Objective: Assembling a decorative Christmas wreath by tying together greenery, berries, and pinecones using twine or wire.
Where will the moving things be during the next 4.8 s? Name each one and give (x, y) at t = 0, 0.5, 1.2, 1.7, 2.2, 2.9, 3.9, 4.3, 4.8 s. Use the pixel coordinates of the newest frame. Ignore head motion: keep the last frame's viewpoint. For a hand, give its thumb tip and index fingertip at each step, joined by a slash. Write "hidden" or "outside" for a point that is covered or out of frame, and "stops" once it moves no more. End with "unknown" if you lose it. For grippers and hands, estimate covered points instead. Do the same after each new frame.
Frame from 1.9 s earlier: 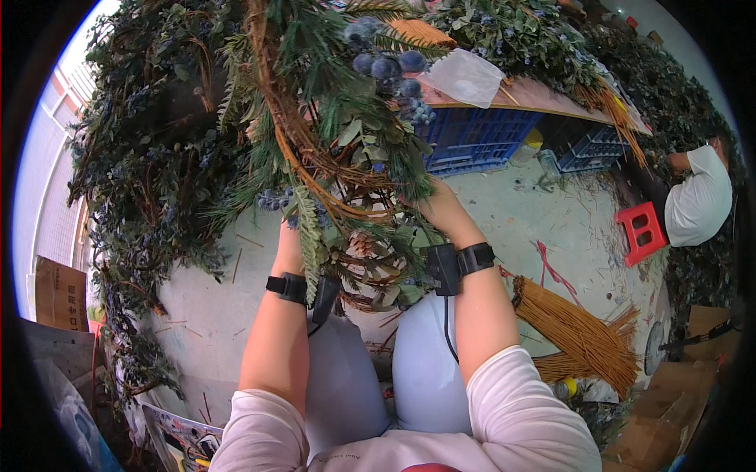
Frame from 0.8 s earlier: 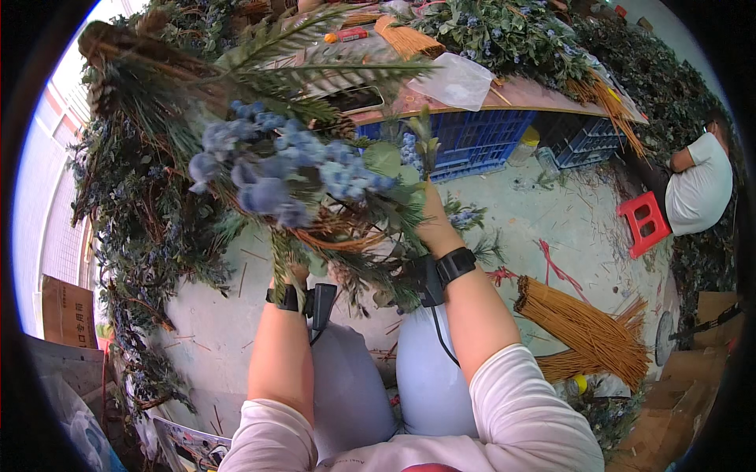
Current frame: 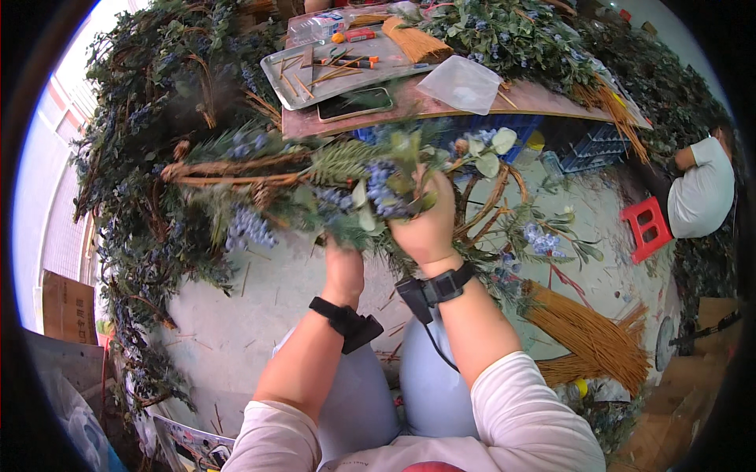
twig wreath with greenery, blue berries and pinecones: (360, 189) (354, 189) (331, 192) (307, 202) (278, 215) (273, 216) (270, 217) (272, 212) (274, 207)
left hand: (355, 227)/(352, 211) (303, 227)/(325, 208) (271, 222)/(297, 197) unknown
right hand: (392, 197)/(405, 167) (368, 224)/(361, 191) (355, 252)/(362, 203) (394, 238)/(388, 214) (437, 201)/(437, 190) (432, 206)/(431, 201) (422, 233)/(413, 221) (405, 247)/(406, 228) (410, 231)/(393, 225)

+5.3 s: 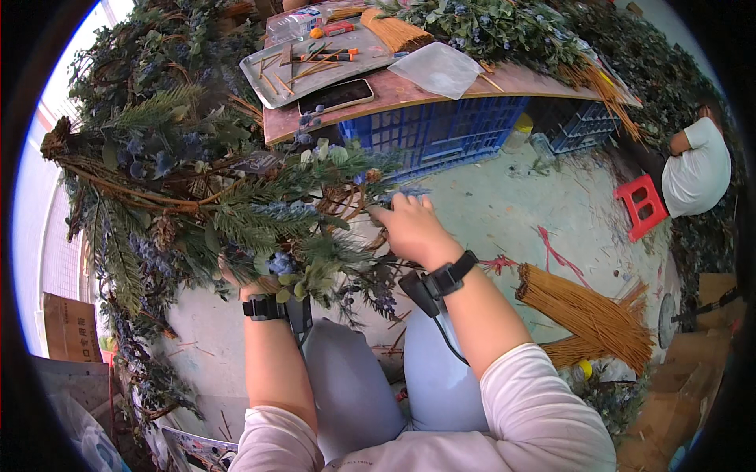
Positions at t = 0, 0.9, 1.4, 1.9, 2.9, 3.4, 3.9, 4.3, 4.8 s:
twig wreath with greenery, blue berries and pinecones: (250, 201) (251, 213) (250, 202) (258, 208) (261, 206) (255, 201) (270, 177) (258, 177) (257, 197)
left hand: (217, 251)/(231, 221) (224, 243)/(237, 223) (235, 236)/(245, 217) unknown
right hand: (392, 227)/(378, 213) (376, 240)/(372, 237) (396, 228)/(389, 226) (381, 199)/(385, 192) (407, 185)/(417, 184) (388, 201)/(408, 197) (376, 220)/(389, 227) (374, 213)/(386, 222) (379, 214)/(376, 211)

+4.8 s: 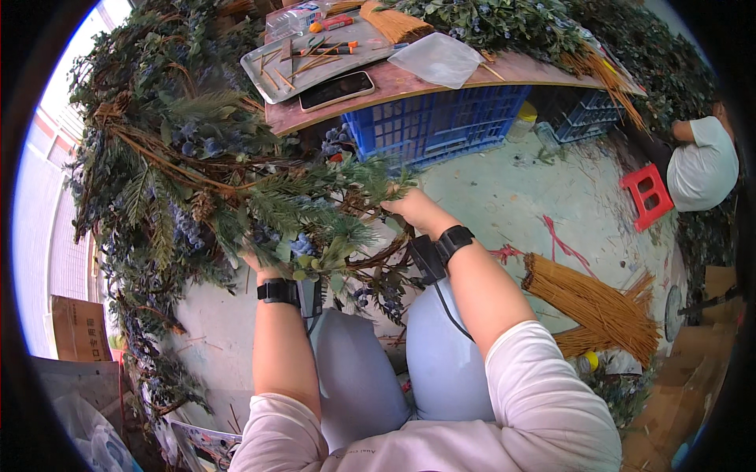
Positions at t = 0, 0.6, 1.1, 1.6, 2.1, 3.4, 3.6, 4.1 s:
twig wreath with greenery, blue berries and pinecones: (260, 191) (261, 189) (255, 196) (257, 194) (270, 186) (418, 127) (399, 129) (360, 136)
left hand: (244, 223)/(255, 208) (248, 218)/(262, 202) (243, 222)/(255, 202) (239, 228)/(253, 204) (234, 227)/(252, 207) (332, 227)/(333, 208) (333, 226)/(334, 206) (317, 220)/(311, 203)
right hand: (382, 205)/(379, 201) (387, 200)/(402, 194) (396, 183)/(416, 165) (346, 238)/(358, 239) (355, 229)/(360, 225) (440, 158)/(433, 167) (420, 166)/(415, 171) (390, 186)/(385, 178)

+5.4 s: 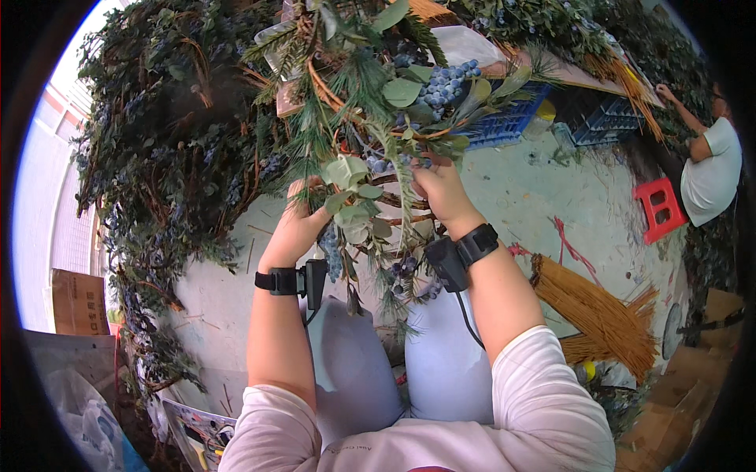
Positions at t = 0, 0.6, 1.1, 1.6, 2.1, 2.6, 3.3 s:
left hand: (337, 204)/(322, 182) (326, 209)/(310, 176) (312, 210)/(309, 194) (309, 208)/(317, 190) (315, 206)/(319, 196) (325, 208)/(333, 196) (329, 206)/(325, 186)
right hand: (410, 166)/(401, 162) (419, 164)/(412, 172) (419, 159)/(428, 176) (422, 162)/(419, 167) (416, 167)/(409, 169) (418, 171)/(408, 158) (414, 177)/(406, 152)

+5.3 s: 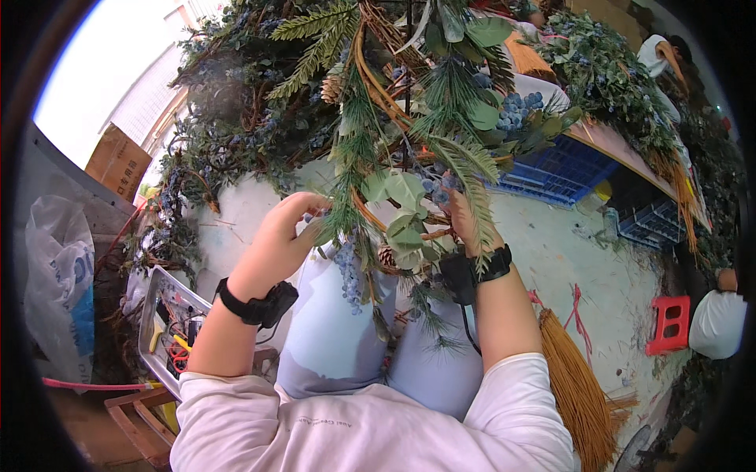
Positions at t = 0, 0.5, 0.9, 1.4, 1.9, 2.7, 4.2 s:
twig wreath with greenery, blue berries and pinecones: (408, 147) (411, 147) (406, 143) (379, 154) (383, 166) (378, 183) (381, 187)
left hand: (323, 227)/(325, 208) (334, 185)/(333, 182) (339, 182)/(337, 171) (311, 205)/(309, 176) (319, 227)/(321, 196) (335, 306)/(358, 293) (318, 270)/(341, 258)
right hand: (446, 182)/(442, 171) (445, 192)/(440, 179) (445, 192)/(440, 177) (405, 204)/(401, 183) (409, 190)/(410, 180) (370, 252)/(360, 232) (366, 250)/(358, 230)

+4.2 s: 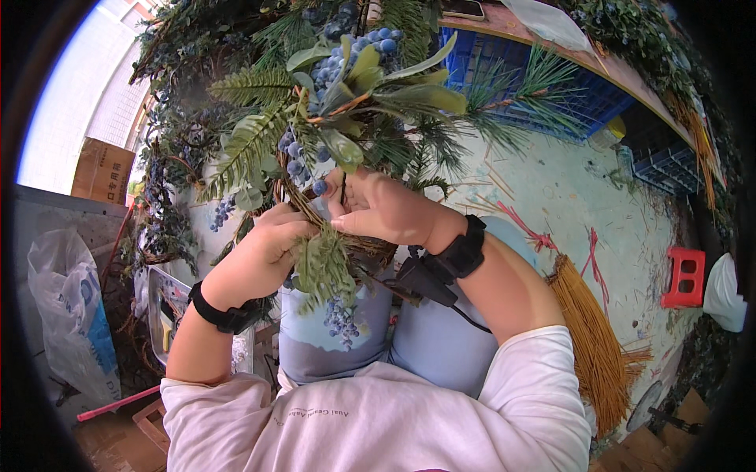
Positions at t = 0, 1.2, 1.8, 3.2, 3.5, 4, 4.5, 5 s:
twig wreath with greenery, blue berries and pinecones: (348, 142) (330, 145) (347, 146) (356, 135) (347, 136) (341, 135) (333, 122) (328, 117)
left hand: (291, 251)/(314, 234) outside (247, 253)/(262, 205) (350, 266)/(377, 243) (362, 281)/(378, 269) (354, 256)/(388, 220) (343, 253)/(376, 208) (338, 261)/(370, 217)
right hand: (339, 223)/(327, 199) (370, 194)/(355, 171) (360, 193)/(342, 170) (368, 169)/(333, 179) (354, 176)/(326, 182) (354, 195)/(351, 197) (379, 155)/(383, 130) (365, 148)/(369, 128)

